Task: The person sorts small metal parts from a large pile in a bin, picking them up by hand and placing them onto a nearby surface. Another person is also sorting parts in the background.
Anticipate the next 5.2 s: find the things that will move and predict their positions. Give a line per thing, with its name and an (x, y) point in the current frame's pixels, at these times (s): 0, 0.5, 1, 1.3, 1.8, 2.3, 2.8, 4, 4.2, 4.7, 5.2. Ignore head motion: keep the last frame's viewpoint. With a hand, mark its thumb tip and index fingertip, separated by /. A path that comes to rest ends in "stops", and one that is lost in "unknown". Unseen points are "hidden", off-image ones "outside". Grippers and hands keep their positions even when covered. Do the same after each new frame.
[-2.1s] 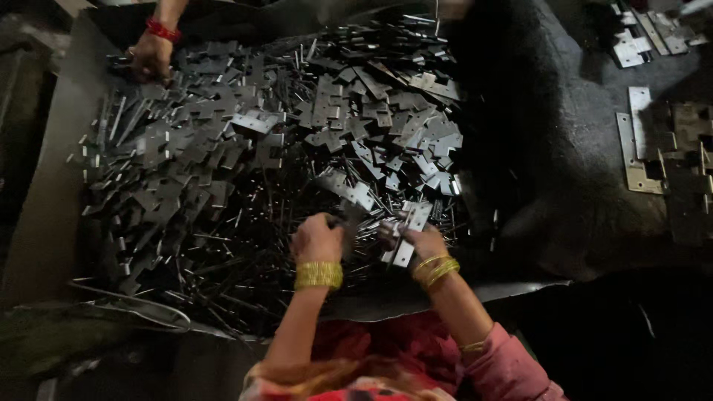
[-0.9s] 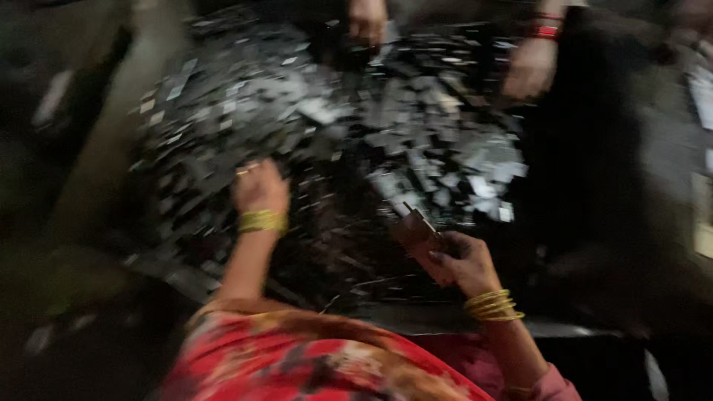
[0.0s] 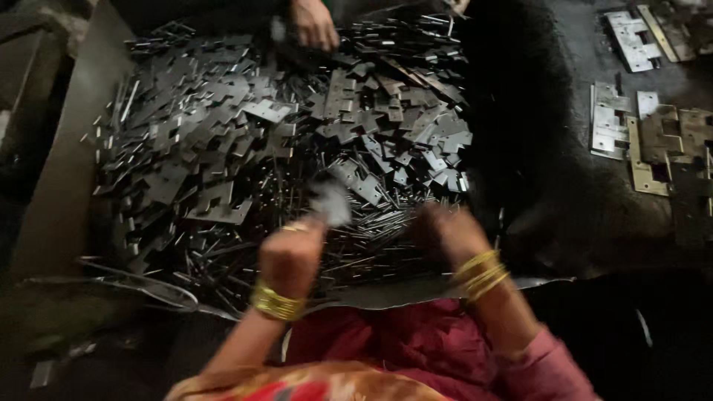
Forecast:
steel hinge leaf: (331, 203) (362, 224) (407, 242) (355, 235) (355, 235) (362, 228) (410, 216) (636, 120) (624, 139) stops
steel hinge leaf: hidden hidden hidden hidden (407, 195) (448, 213) (430, 228) (617, 115) (610, 141) stops
steel hinge leaf: hidden hidden hidden hidden hidden hidden hidden hidden hidden (401, 199) (480, 209)
left hand: (311, 232)/(308, 245) (356, 242)/(352, 231) (378, 266)/(387, 261) (357, 173)/(352, 165) (354, 184)/(352, 178) (359, 222)/(359, 214) (407, 199)/(408, 191) (348, 236)/(346, 233) (383, 222)/(380, 220) (368, 256)/(364, 244) (410, 146)/(420, 126)
right hand: (435, 207)/(427, 207) (421, 224)/(396, 253) (421, 210)/(399, 218) (434, 177)/(432, 182) (415, 196)/(421, 204) (459, 191)/(451, 193) (442, 201)/(430, 201) (625, 136)/(656, 137) (570, 168)/(587, 168) (405, 210)/(414, 206) (468, 210)/(464, 209)

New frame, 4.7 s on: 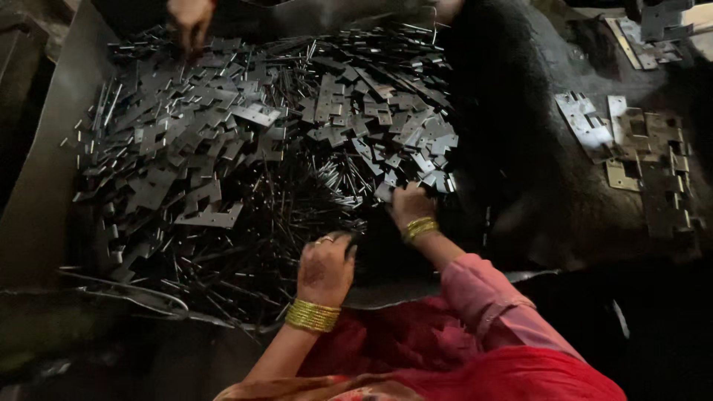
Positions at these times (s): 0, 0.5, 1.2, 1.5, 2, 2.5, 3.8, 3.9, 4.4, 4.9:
steel hinge leaf: (387, 190) (463, 195) (413, 230) (413, 214) (376, 241) (516, 160) (585, 134) stops
steel hinge leaf: hidden hidden (395, 212) (390, 234) (362, 244) (532, 155) (602, 132) stops
steel hinge leaf: hidden hidden hidden hidden hidden hidden (401, 212) (401, 207) (430, 208) (434, 222)
steel hinge leaf: (209, 217) (209, 217) (209, 217) (209, 217) (209, 217) (206, 197) (375, 193) (366, 206) (370, 214) (369, 211)
left hand: (355, 247)/(350, 235) (394, 137)/(403, 117) (387, 232)/(395, 225) (390, 255)/(392, 232) (353, 245)/(357, 231) (224, 214)/(218, 207) (357, 195)/(351, 181) (354, 200)/(354, 187) (357, 192)/(362, 184) (366, 225)/(383, 221)
right hand: (392, 201)/(400, 197) (453, 198)/(449, 198) (426, 209)/(406, 214) (410, 216)/(404, 211) (387, 256)/(377, 235) (525, 168)/(532, 159) (415, 214)/(414, 216) (418, 211)/(417, 211) (439, 185)/(428, 187) (441, 213)/(433, 205)

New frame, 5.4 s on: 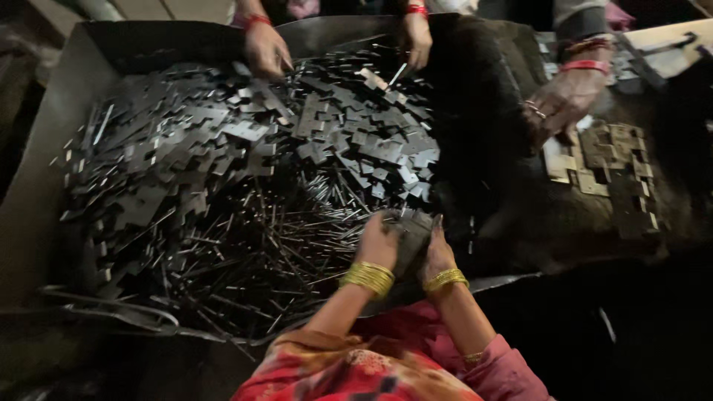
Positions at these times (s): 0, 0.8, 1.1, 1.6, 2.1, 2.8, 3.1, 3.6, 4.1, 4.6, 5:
steel hinge leaf: (417, 234) (375, 222) (331, 263) (454, 168) (533, 132) (533, 132) (533, 132) (533, 132) (533, 132) hidden hidden
steel hinge leaf: (399, 228) (366, 238) (322, 267) (466, 161) (545, 132) (545, 132) (545, 132) (545, 132) (545, 132) hidden hidden
steel hinge leaf: hidden hidden hidden hidden hidden (330, 214) (374, 203) (395, 231) (385, 238) (349, 248) (370, 244)
steel hinge leaf: hidden hidden hidden hidden hidden hidden (300, 159) (295, 150) (374, 211) (333, 252) (376, 235)
left hand: (395, 226)/(389, 213) (365, 249)/(350, 234) (314, 267)/(314, 251) (178, 220)/(180, 224) (346, 237)/(349, 232) (293, 195)/(291, 188) (315, 161)/(290, 165) (293, 166)/(286, 167) (377, 216)/(372, 189) (323, 259)/(326, 245) (260, 168)/(261, 168)
right hand: (432, 222)/(411, 225) (369, 229)/(371, 220) (360, 259)/(347, 228) (471, 190)/(478, 176) (429, 205)/(412, 213) (341, 207)/(345, 210) (369, 208)/(370, 194) (391, 221)/(388, 216) (394, 218)/(375, 219) (352, 243)/(356, 211) (384, 248)/(380, 232)

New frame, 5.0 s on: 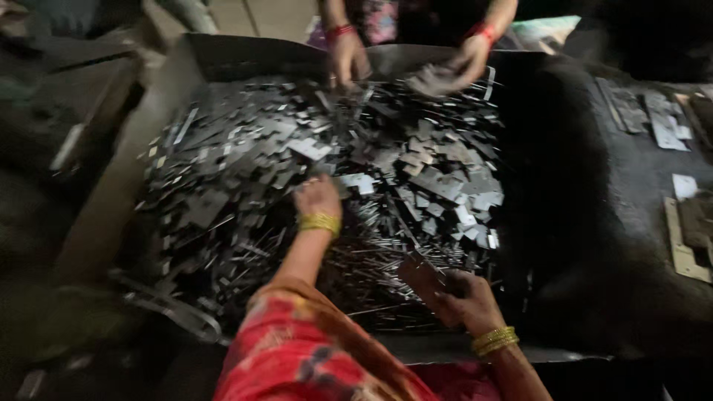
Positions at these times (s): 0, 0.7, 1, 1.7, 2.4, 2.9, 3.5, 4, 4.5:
steel hinge leaf: (424, 287) (671, 240) (649, 241) (649, 241) (649, 241) (649, 241) hidden hidden hidden
steel hinge leaf: (433, 280) (694, 242) (667, 243) (667, 243) (667, 243) (667, 243) hidden hidden hidden
steel hinge leaf: (323, 178) (373, 203) (421, 292) (431, 230) (446, 288) (441, 254) (391, 298) (658, 218) (656, 195)
steel hinge leaf: (356, 183) (356, 183) (356, 183) (365, 185) (431, 270) (426, 273) (399, 291) (677, 218) (671, 194)
left hand: (328, 186)/(327, 185) (353, 195)/(343, 178) (407, 267)/(404, 253) (346, 198)/(339, 188) (423, 239)/(425, 232) (415, 258)/(401, 239) (255, 216)/(255, 217) (218, 232)/(209, 223) (361, 237)/(341, 254)
right hand: (438, 295)/(437, 276) (678, 252)/outside (434, 302)/(423, 267) (439, 243)/(445, 244) (447, 258)/(440, 258) (432, 254)/(425, 250) (408, 304)/(407, 295) (639, 237)/(668, 235) (455, 277)/(458, 236)

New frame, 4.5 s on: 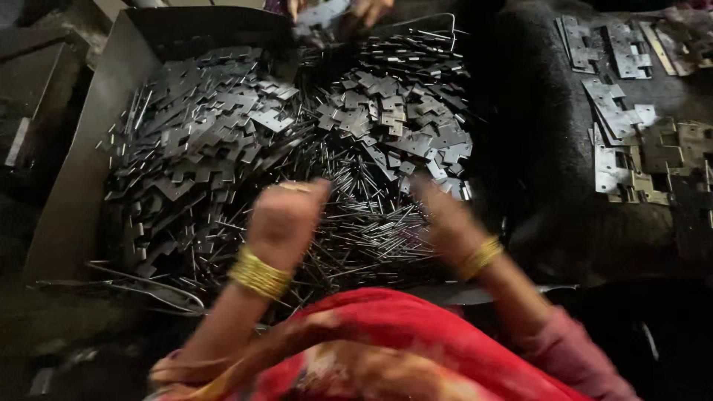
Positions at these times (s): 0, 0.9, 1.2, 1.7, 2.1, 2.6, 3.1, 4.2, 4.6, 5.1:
steel hinge leaf: hidden (415, 174) (497, 187) (444, 235) (413, 229) (320, 282) (388, 217) (624, 106) stops
steel hinge leaf: hidden hidden hidden (377, 172) (394, 257) (304, 291) (397, 212) (640, 104) stops
steel hinge leaf: hidden hidden hidden hidden hidden hidden hidden (370, 276) (404, 238) (405, 243)
left hand: (322, 193)/(306, 213) (402, 161)/(398, 152) (438, 150)/(431, 135) (379, 180)/(376, 167) (383, 267)/(374, 247) (302, 291)/(307, 271) (196, 241)/(192, 258) (359, 262)/(365, 270) (331, 228)/(343, 233) (398, 243)/(402, 238)
right hand: (424, 223)/(422, 182) (404, 195)/(411, 192) (476, 191)/(474, 192) (436, 228)/(429, 225) (411, 228)/(406, 225) (334, 268)/(322, 247) (407, 229)/(408, 214) (387, 283)/(365, 247) (439, 217)/(429, 209) (450, 222)/(440, 205)

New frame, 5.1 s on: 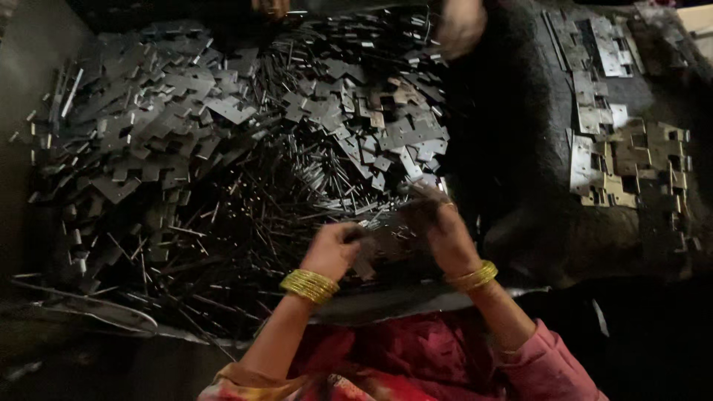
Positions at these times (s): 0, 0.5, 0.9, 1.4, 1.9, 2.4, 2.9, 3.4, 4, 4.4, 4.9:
steel hinge leaf: (377, 243) (339, 228) (335, 229) (335, 229) (335, 229) (335, 229) hidden hidden hidden hidden hidden
steel hinge leaf: (421, 206) (417, 241) (496, 204) (444, 261) (416, 240) (402, 271) (666, 118) (617, 110) (617, 110) hidden hidden
steel hinge leaf: hidden hidden hidden (394, 225) (395, 264) (388, 270) (684, 118) (629, 112) (629, 112) hidden hidden
assembled steel hinge: hidden hidden hidden hidden hidden hidden hidden hidden (607, 125) (607, 125) (583, 118)
thin steel hinge pins: hidden hidden hidden hidden hidden hidden hidden hidden (528, 230) (521, 233) (579, 226)
left hand: (368, 239)/(372, 234) (331, 221)/(322, 209) (415, 255)/(415, 253) (391, 236)/(392, 227) (391, 272)/(388, 251) (362, 256)/(359, 240) (365, 218)/(356, 220) (382, 231)/(379, 228) (402, 203)/(396, 205) (467, 257)/(463, 244) (547, 127)/(533, 124)
right hand: (421, 218)/(412, 201) (429, 237)/(429, 236) (484, 195)/(478, 183) (453, 239)/(443, 235) (406, 241)/(404, 237) (414, 282)/(409, 255) (649, 142)/(688, 140) (629, 126)/(675, 126) (540, 247)/(541, 233) (514, 240)/(507, 229) (555, 238)/(545, 228)

